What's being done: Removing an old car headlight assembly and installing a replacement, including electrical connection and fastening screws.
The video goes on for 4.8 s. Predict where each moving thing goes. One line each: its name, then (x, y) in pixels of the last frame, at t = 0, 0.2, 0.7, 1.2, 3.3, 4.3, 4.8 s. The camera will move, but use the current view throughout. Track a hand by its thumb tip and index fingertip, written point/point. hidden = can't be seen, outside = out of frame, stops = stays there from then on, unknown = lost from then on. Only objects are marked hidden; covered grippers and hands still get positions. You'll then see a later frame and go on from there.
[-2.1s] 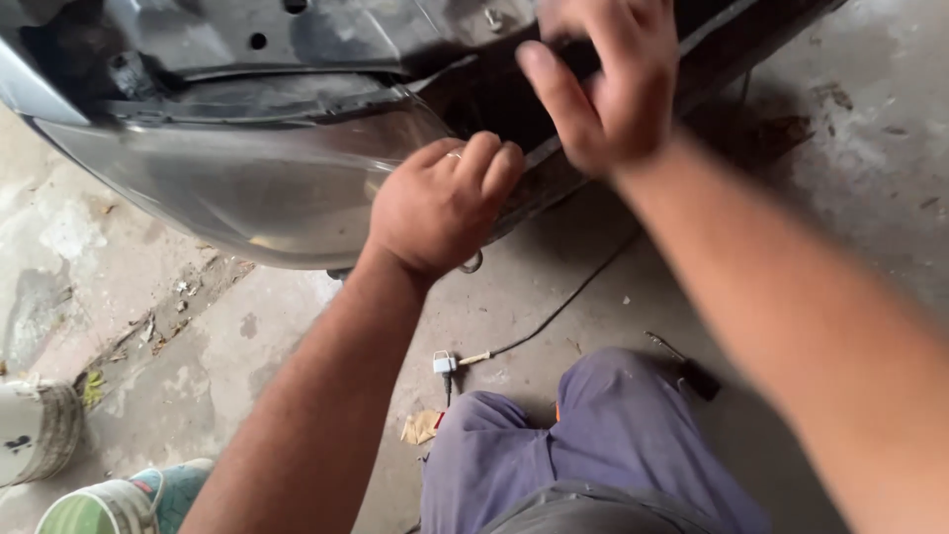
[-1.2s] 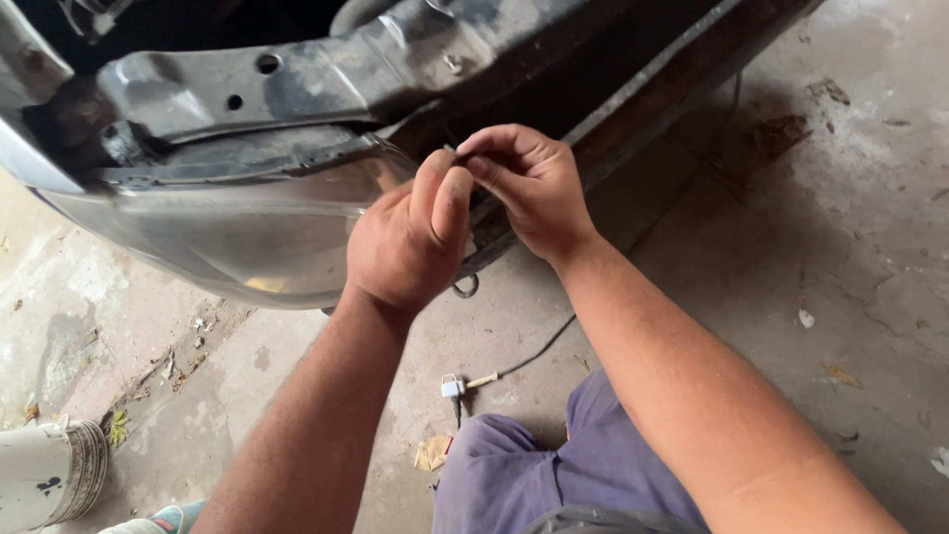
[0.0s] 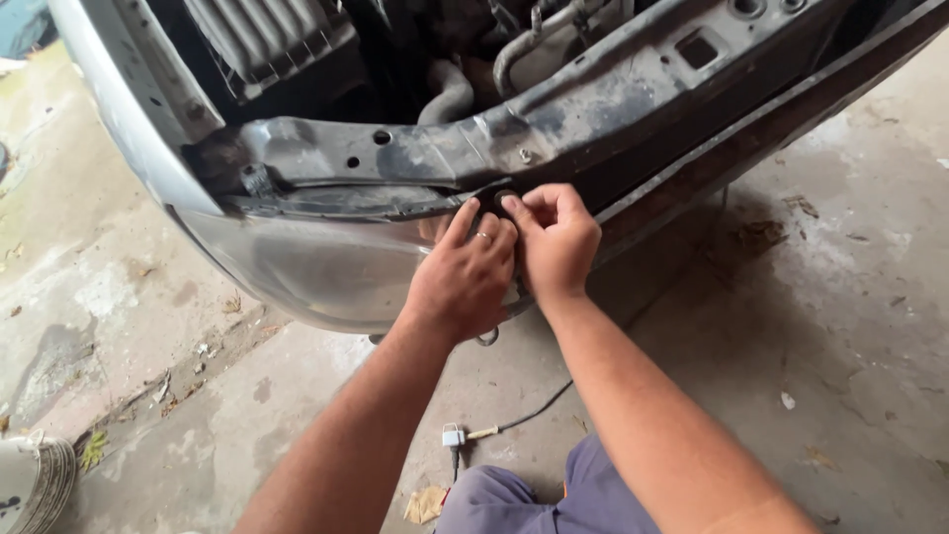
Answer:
black-handled socket screwdriver: hidden hidden hidden hidden (638, 323) (454, 337) (468, 348)
left hand: (503, 280)/(500, 236) (500, 289)/(494, 240) (499, 287)/(494, 237) (501, 286)/(495, 235) (493, 294)/(498, 229) (502, 292)/(503, 225) (499, 299)/(509, 229)
right hand: (507, 202)/(527, 203) (501, 198)/(517, 204) (512, 196)/(514, 202) (503, 195)/(509, 196) (630, 367)/(635, 331) (542, 314)/(534, 268) (515, 296)/(550, 278)

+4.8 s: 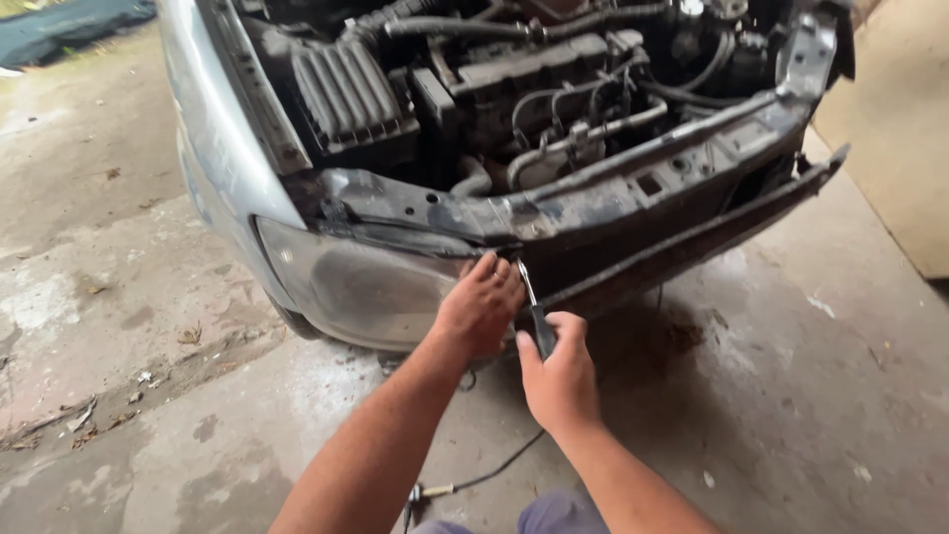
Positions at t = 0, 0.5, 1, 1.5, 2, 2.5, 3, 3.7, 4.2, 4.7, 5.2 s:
black-handled socket screwdriver: (538, 314) (534, 309) (532, 307) (538, 313) (518, 308) (521, 310) (535, 304) (535, 300) (542, 295) (535, 308) (545, 304)
left hand: (494, 344)/(514, 282) (494, 344)/(513, 284) (495, 344)/(512, 284) (501, 339)/(514, 280) (507, 313)/(509, 283) (509, 314)/(512, 288) (514, 321)/(515, 292) (504, 321)/(516, 260) (508, 324)/(519, 257) (511, 300)/(518, 273) (504, 330)/(510, 284)
right hand: (524, 329)/(549, 321) (525, 335)/(546, 332) (535, 324)/(542, 323) (545, 316)/(543, 322) (512, 327)/(524, 311) (520, 337)/(529, 322) (527, 327)/(537, 308) (531, 316)/(545, 312) (538, 319)/(548, 306) (543, 314)/(538, 313) (542, 310)/(546, 312)

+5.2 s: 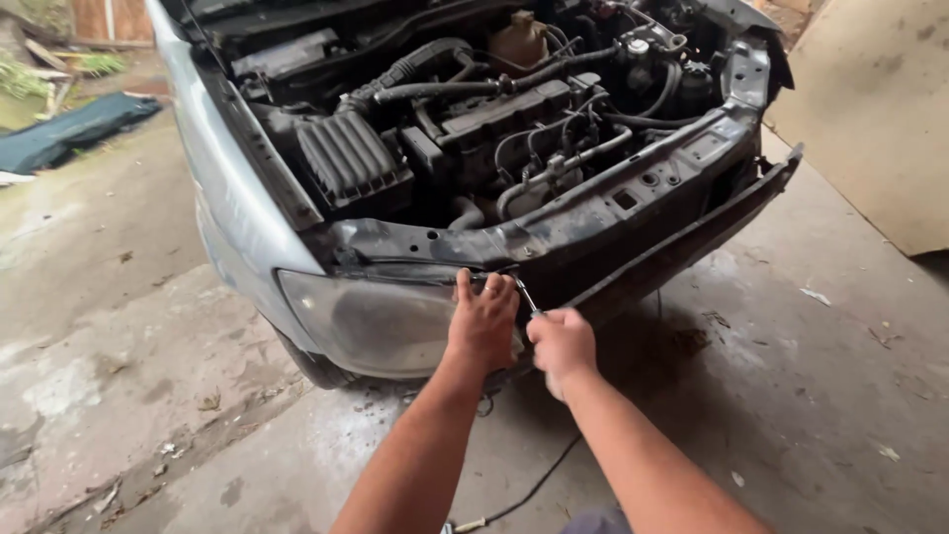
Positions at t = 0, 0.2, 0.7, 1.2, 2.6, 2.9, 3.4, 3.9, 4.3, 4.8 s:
black-handled socket screwdriver: (535, 311) (529, 307) (529, 308) (528, 306) (536, 305) (534, 300) (536, 310) (528, 296) (523, 291) (520, 305)
right hand: (533, 317)/(538, 319) (535, 330)/(541, 318) (537, 328)/(542, 310) (541, 327)/(543, 309) (537, 306)/(542, 315) (532, 314)/(539, 301) (539, 297)/(540, 309) (529, 304)/(534, 303) stops

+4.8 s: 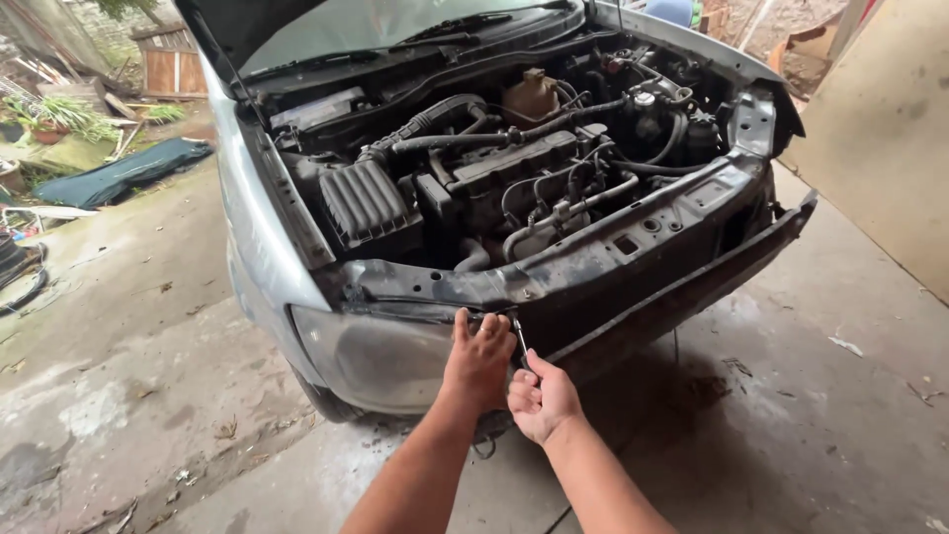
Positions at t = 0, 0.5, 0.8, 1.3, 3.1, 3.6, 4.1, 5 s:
black-handled socket screwdriver: (525, 352) (526, 347) (532, 350) (519, 341) hidden hidden (651, 464) (548, 349)
left hand: (510, 374)/(502, 342) (503, 387)/(500, 348) (500, 396)/(502, 349) (514, 372)/(504, 355) (478, 408)/(482, 313) (471, 404)/(470, 317) (530, 454)/(498, 405) (519, 306)/(516, 299)
right hand: (534, 355)/(537, 378) (525, 357)/(533, 354) (540, 347)/(541, 366) (524, 375)/(529, 355) unknown

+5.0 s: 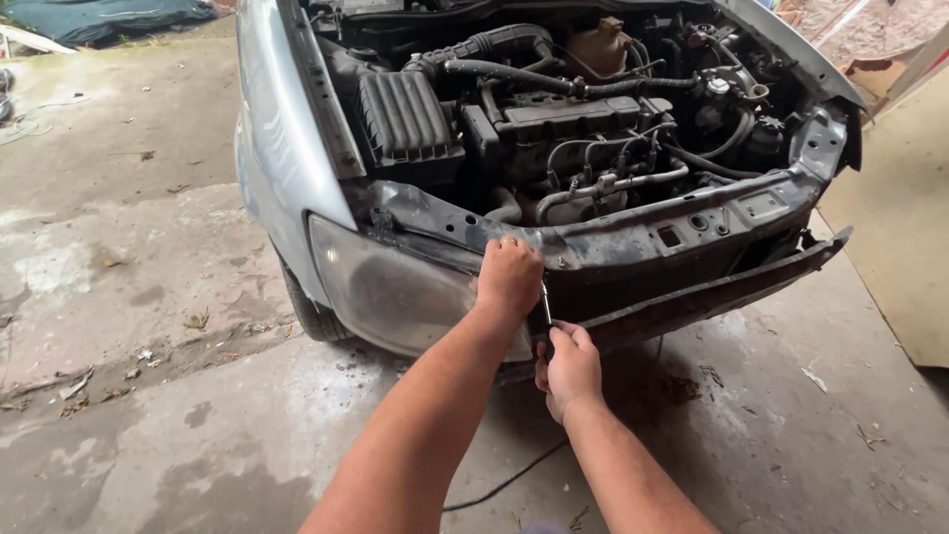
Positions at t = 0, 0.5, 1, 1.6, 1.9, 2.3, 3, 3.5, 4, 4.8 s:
black-handled socket screwdriver: (549, 320) (554, 323) (552, 323) (563, 315) (572, 329) (562, 319) (567, 309) (552, 320) hidden hidden
left hand: (528, 269)/(527, 261) (529, 283)/(527, 263) (525, 277)/(524, 268) (541, 261)/(536, 269) (544, 263)/(540, 269) (542, 263)/(538, 270) (525, 297)/(528, 281) (534, 299)/(531, 276) (533, 340)/(547, 297) (518, 355)/(538, 295)
right hand: (557, 329)/(551, 323) (561, 334)/(553, 329) (564, 328)/(560, 335) (556, 332)/(568, 329) (582, 335)/(572, 314) (577, 343)/(573, 320) (563, 322)/(565, 317) (547, 330)/(561, 320) (585, 359)/(561, 365) (562, 350)/(541, 361)

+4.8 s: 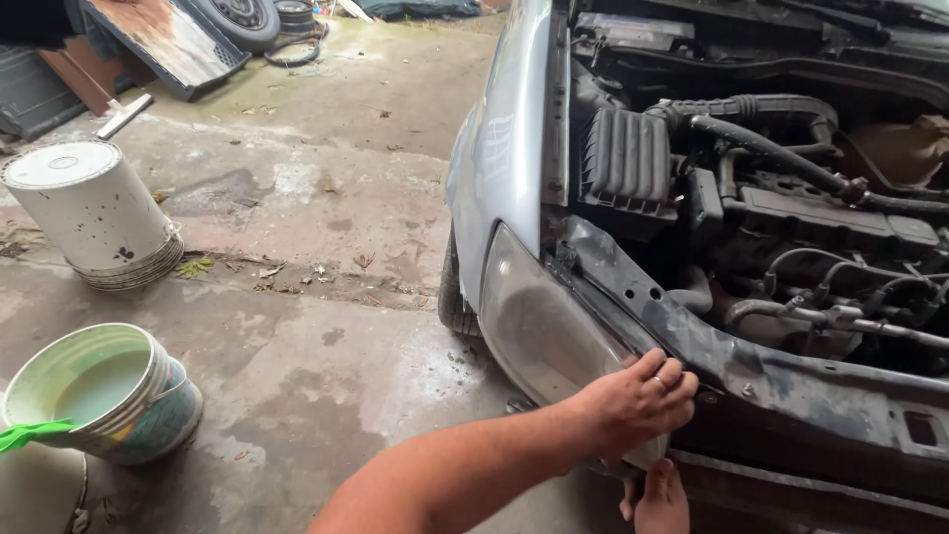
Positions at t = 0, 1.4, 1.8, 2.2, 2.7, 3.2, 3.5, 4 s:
black-handled socket screwdriver: hidden hidden hidden hidden (712, 498) (694, 469) stops
left hand: (627, 442)/(684, 394) (658, 380)/(689, 359) (604, 422)/(687, 376) (593, 438)/(677, 379) (578, 445)/(664, 391) stops

